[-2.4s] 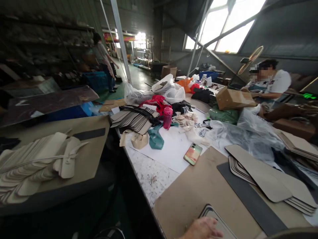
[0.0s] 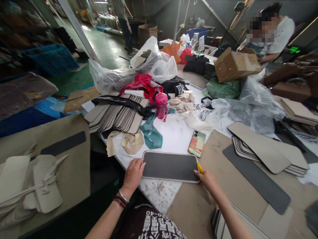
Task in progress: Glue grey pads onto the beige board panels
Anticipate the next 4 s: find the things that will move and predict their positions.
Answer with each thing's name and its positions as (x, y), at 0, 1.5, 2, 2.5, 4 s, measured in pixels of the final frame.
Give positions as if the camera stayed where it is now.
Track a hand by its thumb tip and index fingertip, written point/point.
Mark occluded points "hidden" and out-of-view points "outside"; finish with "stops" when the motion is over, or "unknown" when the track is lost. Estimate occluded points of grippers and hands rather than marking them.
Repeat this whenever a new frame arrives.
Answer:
left hand: (144, 164)/(145, 161) (144, 166)/(146, 159) (145, 172)/(147, 165) (145, 172)/(146, 165) (147, 176)/(146, 166)

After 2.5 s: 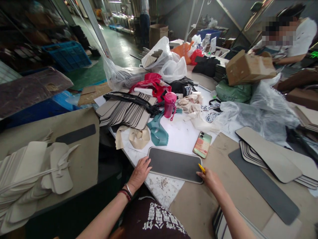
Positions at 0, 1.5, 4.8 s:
beige panel with grey pad: (175, 165) (174, 164) (167, 164)
left hand: (150, 167)/(152, 160) (152, 170)/(152, 161) outside
right hand: (199, 172)/(201, 176) (199, 172)/(201, 174) outside

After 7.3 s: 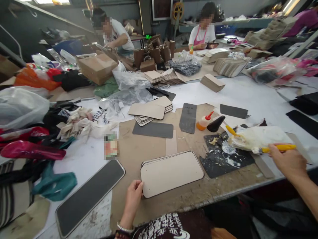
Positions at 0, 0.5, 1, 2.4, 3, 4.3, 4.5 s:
yellow-handled glue brush: (276, 149) (222, 170) (166, 175) (165, 177) (159, 175) (199, 160) (205, 169)
left hand: (145, 180)/(143, 185) (140, 182)/(140, 185) (130, 194)/(128, 204) (146, 211)/(152, 205) (144, 195)/(148, 190) stops
right hand: (269, 145)/(267, 150) (221, 167)/(222, 166) (165, 172)/(169, 171) (163, 174)/(165, 172) (159, 175)/(160, 173) (197, 159)/(197, 160) (202, 167)/(202, 166)

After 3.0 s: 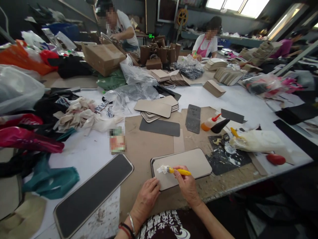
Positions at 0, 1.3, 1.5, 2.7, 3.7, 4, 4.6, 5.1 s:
yellow-handled glue brush: (174, 171) (211, 158) (217, 165) (220, 174) (190, 166) (169, 183) (182, 187) (223, 171)
right hand: (176, 170)/(174, 169) (210, 156)/(208, 157) (216, 164)/(214, 164) (220, 176)/(216, 172) (188, 166)/(183, 163) (167, 185)/(162, 181) (184, 186)/(180, 184) (222, 169)/(220, 168)

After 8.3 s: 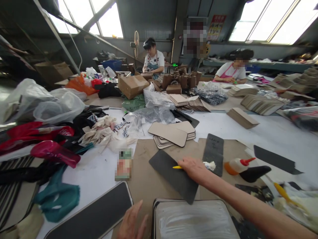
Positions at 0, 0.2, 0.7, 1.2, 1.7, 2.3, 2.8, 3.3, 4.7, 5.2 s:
yellow-handled glue brush: (191, 167) (201, 201) outside outside (237, 224) hidden hidden (233, 219) (236, 231) (238, 236)
long grey pad: (173, 175) (169, 195) outside outside (193, 228) (195, 227) (194, 226) (192, 225) (186, 234) (185, 237)
beige board panel: (194, 222) (194, 222) (194, 222) (194, 222) (194, 222) (194, 222) (192, 227) (189, 232) outside outside
left hand: (144, 218)/(143, 203) (159, 215)/(156, 191) outside outside (165, 212)/(158, 223) (163, 213)/(162, 223) unknown
right hand: (184, 166)/(181, 167) (189, 202)/(187, 205) outside outside (228, 221)/(230, 225) unknown

